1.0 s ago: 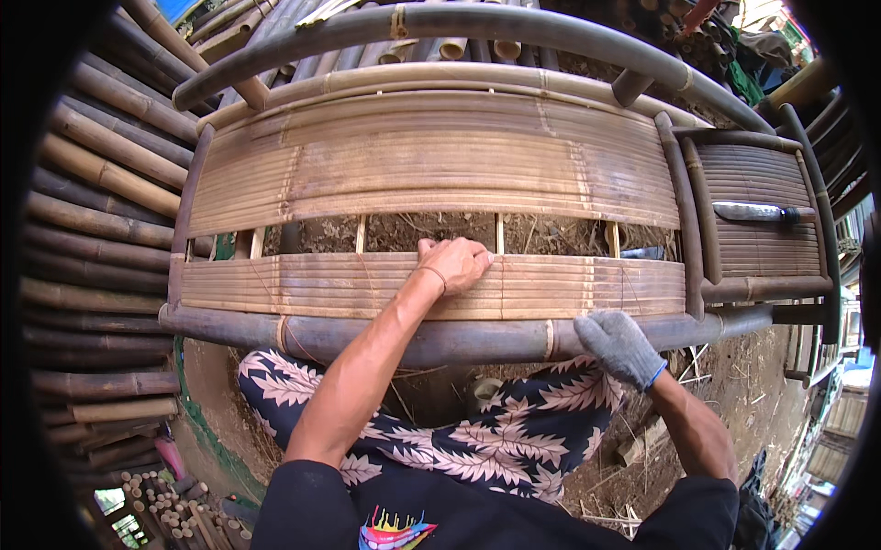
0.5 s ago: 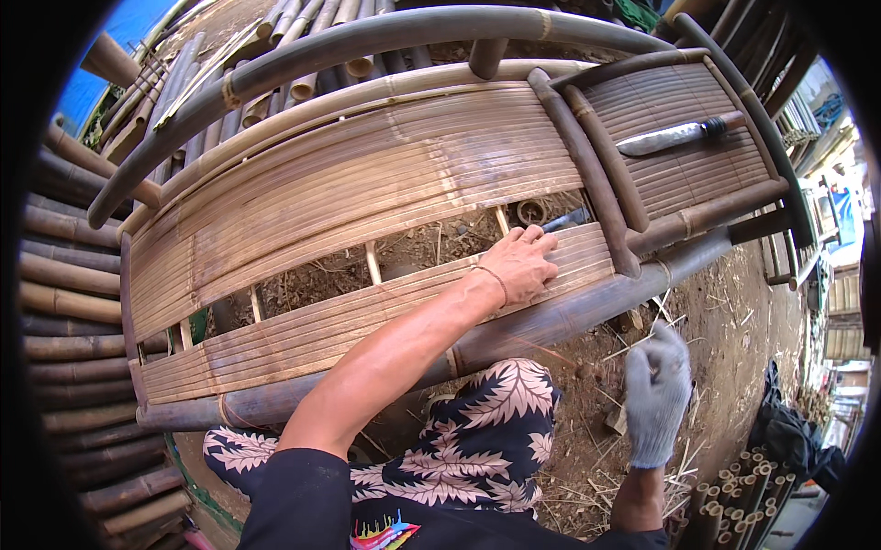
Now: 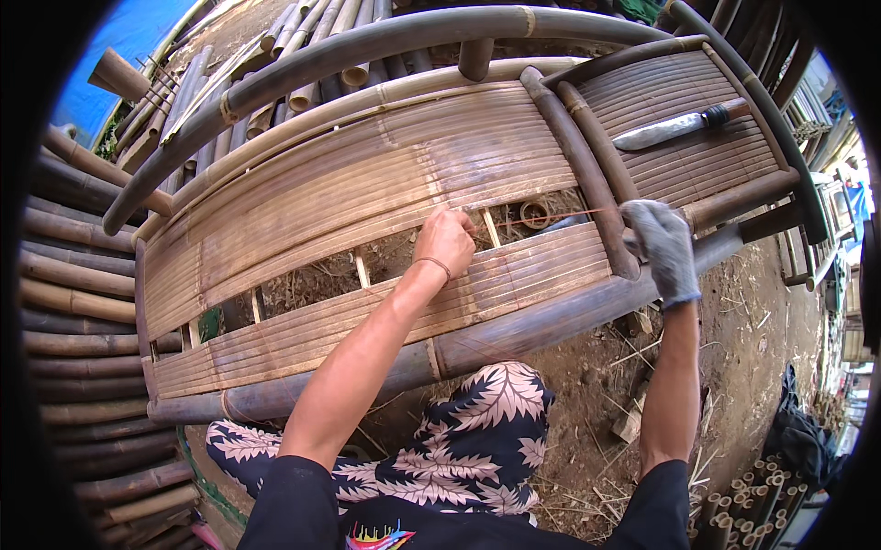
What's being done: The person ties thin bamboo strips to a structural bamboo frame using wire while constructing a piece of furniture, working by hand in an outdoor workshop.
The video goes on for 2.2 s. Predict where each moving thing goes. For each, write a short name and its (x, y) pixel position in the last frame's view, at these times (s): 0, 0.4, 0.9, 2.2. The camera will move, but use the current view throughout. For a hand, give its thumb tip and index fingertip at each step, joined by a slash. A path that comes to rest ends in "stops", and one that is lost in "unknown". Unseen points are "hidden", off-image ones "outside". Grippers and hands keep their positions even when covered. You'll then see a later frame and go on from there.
thin copper wire: (544, 217) (495, 252) (584, 261) (513, 288)
left hand: (461, 230)/(469, 227) (491, 249)/(483, 251) (498, 227)/(486, 228) (377, 241)/(372, 232)
right hand: (629, 207)/(621, 212) (508, 246)/(502, 242) (716, 281)/(701, 295) (554, 213)/(556, 214)

